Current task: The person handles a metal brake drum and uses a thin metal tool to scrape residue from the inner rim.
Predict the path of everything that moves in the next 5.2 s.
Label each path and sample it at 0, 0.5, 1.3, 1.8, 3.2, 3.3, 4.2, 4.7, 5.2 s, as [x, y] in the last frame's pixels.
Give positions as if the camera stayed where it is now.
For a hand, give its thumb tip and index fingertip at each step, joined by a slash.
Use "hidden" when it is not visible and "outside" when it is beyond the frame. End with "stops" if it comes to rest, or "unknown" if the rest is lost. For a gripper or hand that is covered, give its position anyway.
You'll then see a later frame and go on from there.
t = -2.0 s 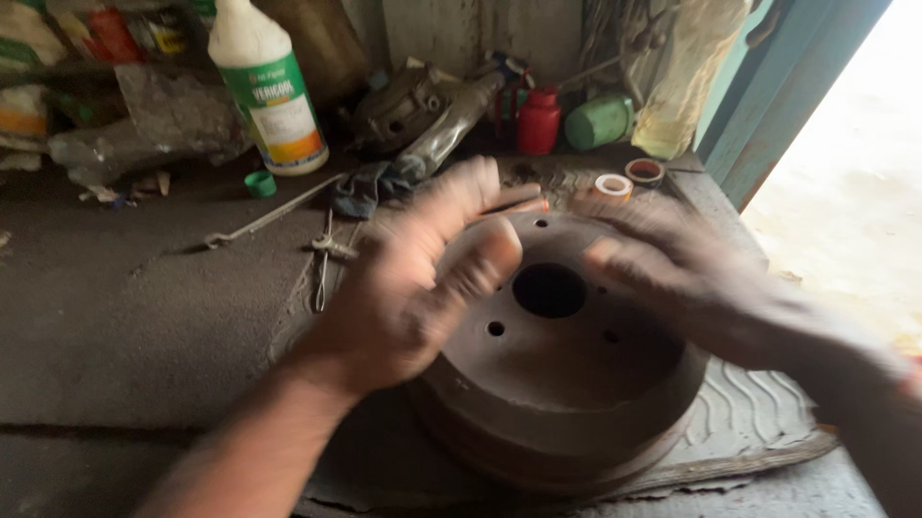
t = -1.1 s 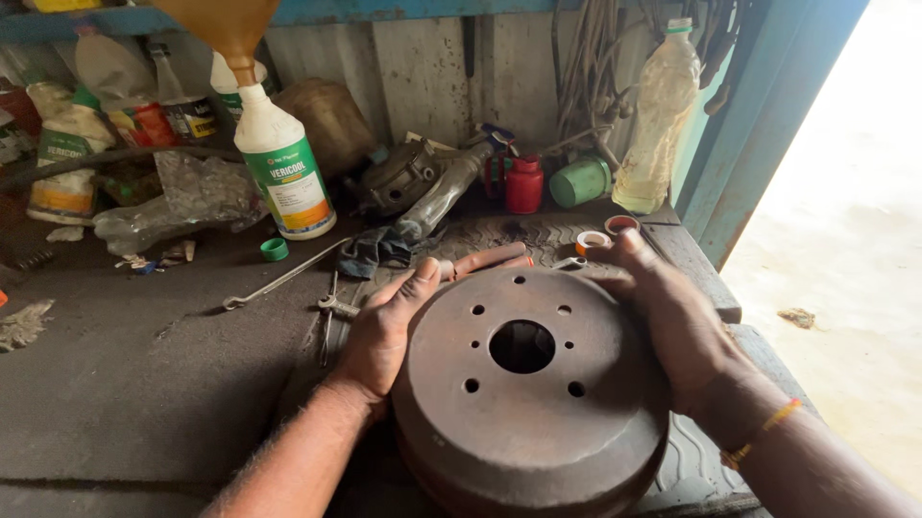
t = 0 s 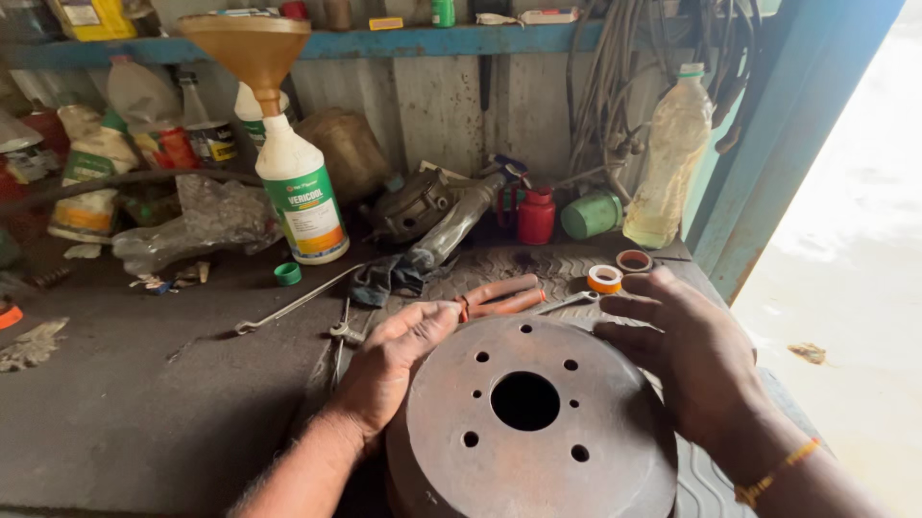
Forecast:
rusty metal brake drum: [530, 424] [532, 421] [531, 427] [524, 430] [533, 388] [532, 397] [555, 439] [511, 367] [509, 361]
thin flat metal hacksaw blade: hidden hidden [618, 244] [691, 229] hidden hidden [819, 407] [786, 398] [761, 355]
left hand: [442, 309]/[464, 316] [431, 304]/[463, 309] [433, 295]/[457, 301] [433, 300]/[457, 311] [442, 297]/[455, 304] [461, 318]/[458, 300] [535, 377]/[507, 359] [431, 283]/[432, 287] [433, 281]/[441, 290]
right hand: [663, 279]/[626, 284] [579, 341]/[577, 319] [698, 217]/[676, 207] [657, 299]/[633, 260] [578, 472]/[587, 347] [590, 392]/[607, 325] [637, 307]/[640, 273] [593, 345]/[573, 338] [575, 331]/[560, 325]

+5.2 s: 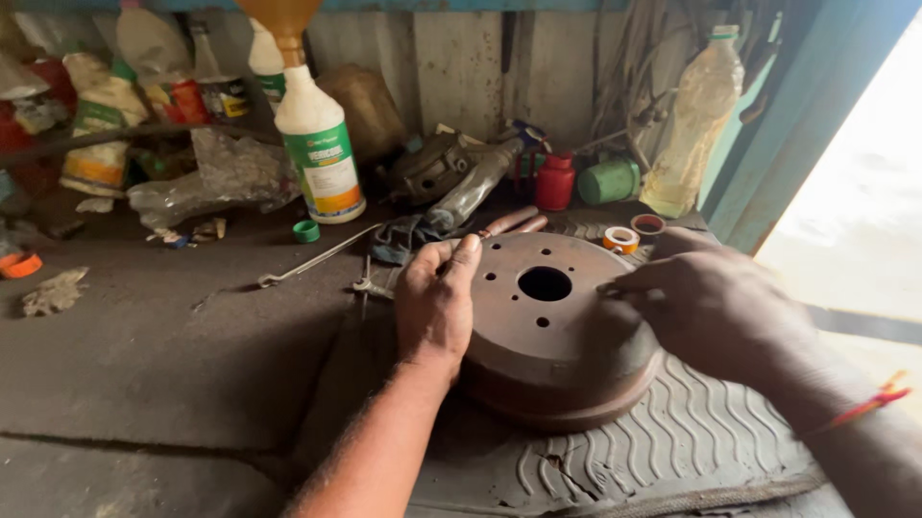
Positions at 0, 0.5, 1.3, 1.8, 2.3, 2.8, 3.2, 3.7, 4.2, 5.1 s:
rusty metal brake drum: [550, 319] [546, 321] [554, 322] [564, 322] [545, 313] [562, 290] [423, 254] [479, 254] [507, 272] [500, 258]
thin flat metal hacksaw blade: [818, 317] [823, 353] [784, 383] [827, 392] [864, 400] [896, 431] [700, 322] [824, 384] [747, 380] [717, 403]
left hand: [470, 238]/[474, 250] [482, 241]/[479, 253] [469, 234]/[477, 248] [507, 235]/[493, 240] [681, 398]/[607, 250] [592, 337]/[518, 160] [290, 185]/[365, 177] [399, 158]/[445, 172] [444, 192]/[480, 178] [399, 173]/[448, 179]
right hand: [618, 291]/[600, 286] [615, 335]/[606, 324] [646, 424]/[627, 407] [697, 385]/[693, 374] [708, 366]/[708, 348] [724, 346]/[719, 337] [717, 342]/[712, 322] [642, 348]/[643, 311] [589, 333]/[559, 291] [529, 364]/[493, 340]

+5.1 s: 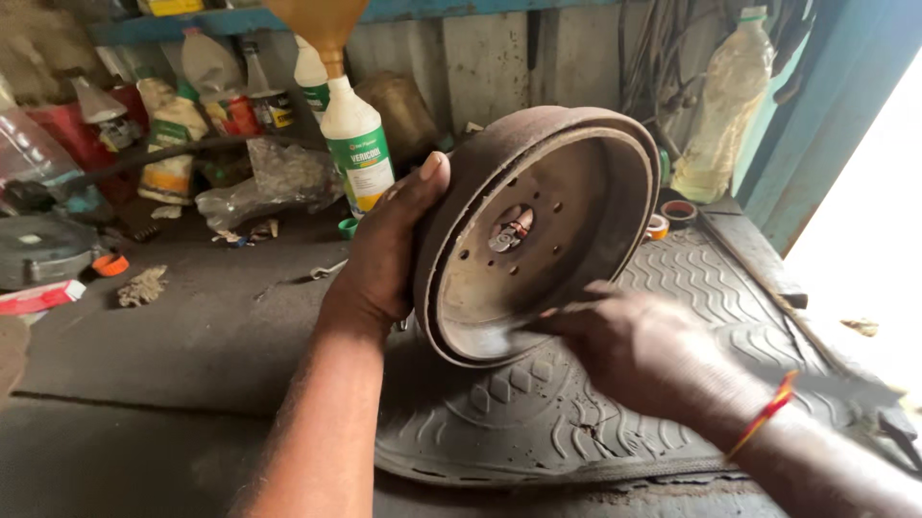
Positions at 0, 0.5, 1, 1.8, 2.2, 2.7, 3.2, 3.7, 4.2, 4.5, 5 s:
rusty metal brake drum: [533, 237] [521, 233] [519, 200] [529, 226] [522, 229] [527, 227] [523, 231] [520, 224] [512, 226] [518, 225] [522, 229]
thin flat metal hacksaw blade: [756, 374] [838, 370] [838, 327] [815, 362] [822, 354] [815, 388] [810, 373] [802, 415] [797, 391] [826, 397] [816, 430]
left hand: [438, 162]/[483, 167] [437, 154]/[476, 162] [427, 115]/[461, 121] [433, 162]/[471, 163] [428, 160]/[462, 161] [430, 163]/[469, 166] [429, 171]/[470, 171] [424, 164]/[460, 168] [415, 164]/[446, 162] [421, 163]/[452, 175] [429, 165]/[466, 169]
right hand: [565, 340]/[530, 319] [652, 307]/[613, 276] [638, 274]/[620, 247] [639, 311]/[613, 304] [640, 298]/[612, 284] [605, 345]/[590, 324] [614, 333]/[603, 322] [586, 373]/[570, 358] [602, 336]/[590, 344] [594, 352]/[577, 340] [586, 367]/[571, 358]

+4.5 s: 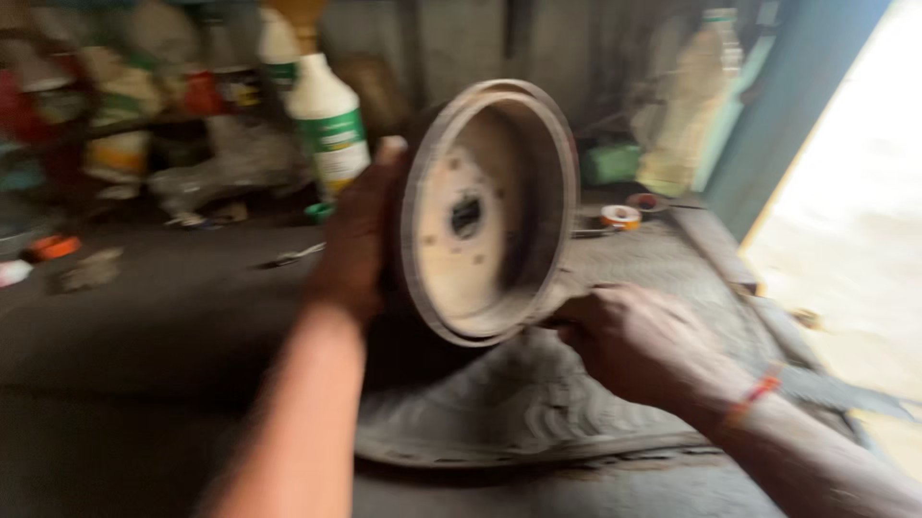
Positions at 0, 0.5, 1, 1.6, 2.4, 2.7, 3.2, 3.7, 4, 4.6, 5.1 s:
rusty metal brake drum: [484, 213] [487, 217] [487, 215] [489, 214] [487, 212] [488, 213] [487, 214] [489, 213] [491, 215] [533, 228] [508, 225]
thin flat metal hacksaw blade: [756, 374] [747, 404] [749, 385] [761, 373] [763, 357] [767, 360] [729, 393] [744, 403] [757, 401] [651, 228] [631, 209]
left hand: [389, 148]/[420, 162] [398, 150]/[434, 157] [396, 149]/[437, 157] [397, 149]/[435, 152] [395, 145]/[435, 155] [396, 148]/[433, 157] [394, 149]/[435, 156] [391, 149]/[433, 152] [397, 150]/[434, 154] [462, 177]/[488, 145] [397, 163]/[439, 147]
right hand: [554, 337]/[538, 327] [546, 352]/[532, 344] [542, 344]/[537, 336] [555, 337]/[549, 326] [571, 323]/[561, 312] [577, 319]/[561, 309] [531, 361]/[519, 349] [527, 355]/[514, 341] [530, 364]/[520, 347] [630, 251]/[640, 208] [619, 227]/[628, 187]

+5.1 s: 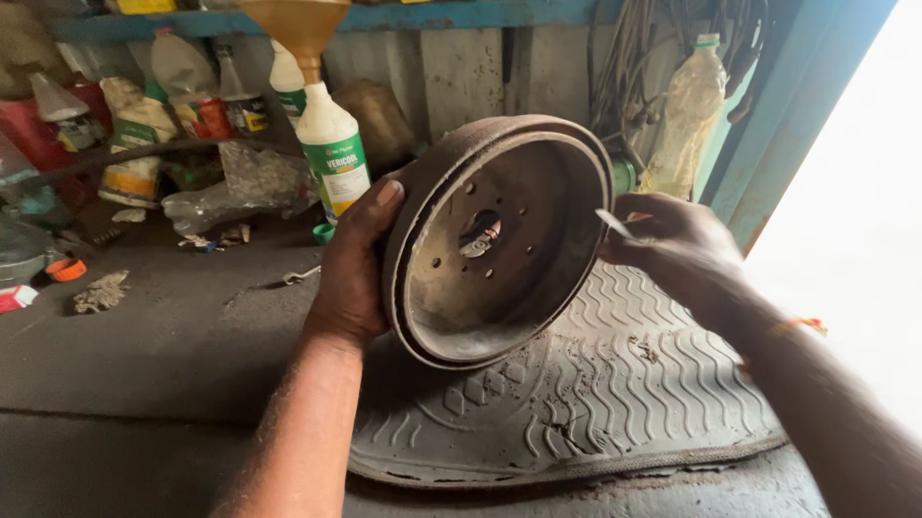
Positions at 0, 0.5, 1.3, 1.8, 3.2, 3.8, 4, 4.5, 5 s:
rusty metal brake drum: [497, 242] [559, 235] [558, 251] [513, 253] [541, 247] [539, 246] [536, 245] [538, 245] [536, 237]
thin flat metal hacksaw blade: [617, 226] [843, 240] [835, 275] [671, 246] [786, 304] [781, 320] [781, 336] [783, 343] [780, 346]
left hand: [387, 183]/[429, 167] [446, 205]/[491, 210] [542, 229]/[508, 129] [481, 202]/[466, 147] [532, 231]/[501, 137] [531, 227]/[503, 134] stops
right hand: [605, 243]/[613, 205] [661, 165]/[662, 127] [619, 209]/[657, 114] [677, 270]/[667, 270] [633, 245]/[616, 238] [647, 280]/[606, 282] [628, 305]/[602, 308] [627, 285]/[606, 284] [623, 315]/[604, 314]

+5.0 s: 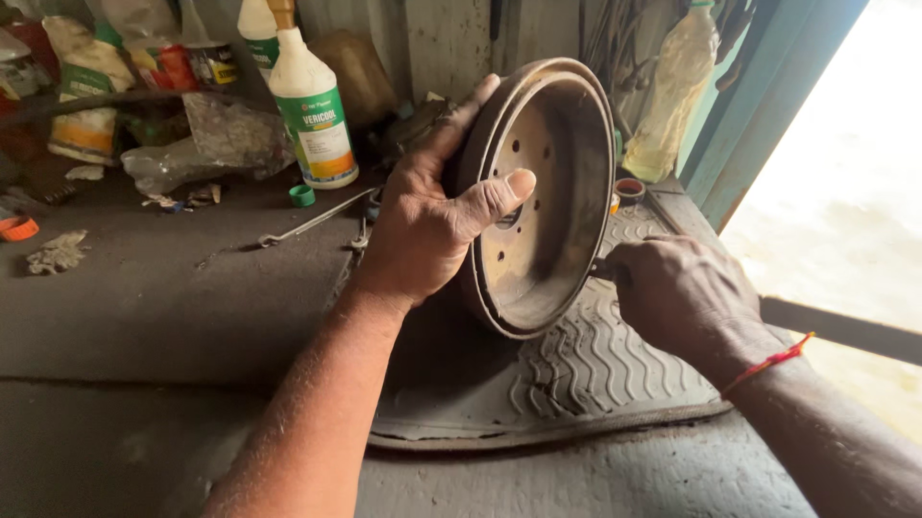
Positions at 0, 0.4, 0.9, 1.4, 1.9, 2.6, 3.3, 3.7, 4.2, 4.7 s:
thin flat metal hacksaw blade: [778, 312] [779, 335] [777, 353] [812, 364] [782, 327] [785, 383] [782, 397] [803, 391] [836, 381] [820, 376]
right hand: [621, 283]/[601, 283] [610, 291]/[595, 288] [600, 307]/[588, 306] [634, 290]/[628, 281] [627, 270]/[603, 266] [590, 338]/[572, 323] [575, 352]/[563, 341] [585, 343]/[576, 329] [591, 328]/[581, 311] [592, 341]/[582, 324]

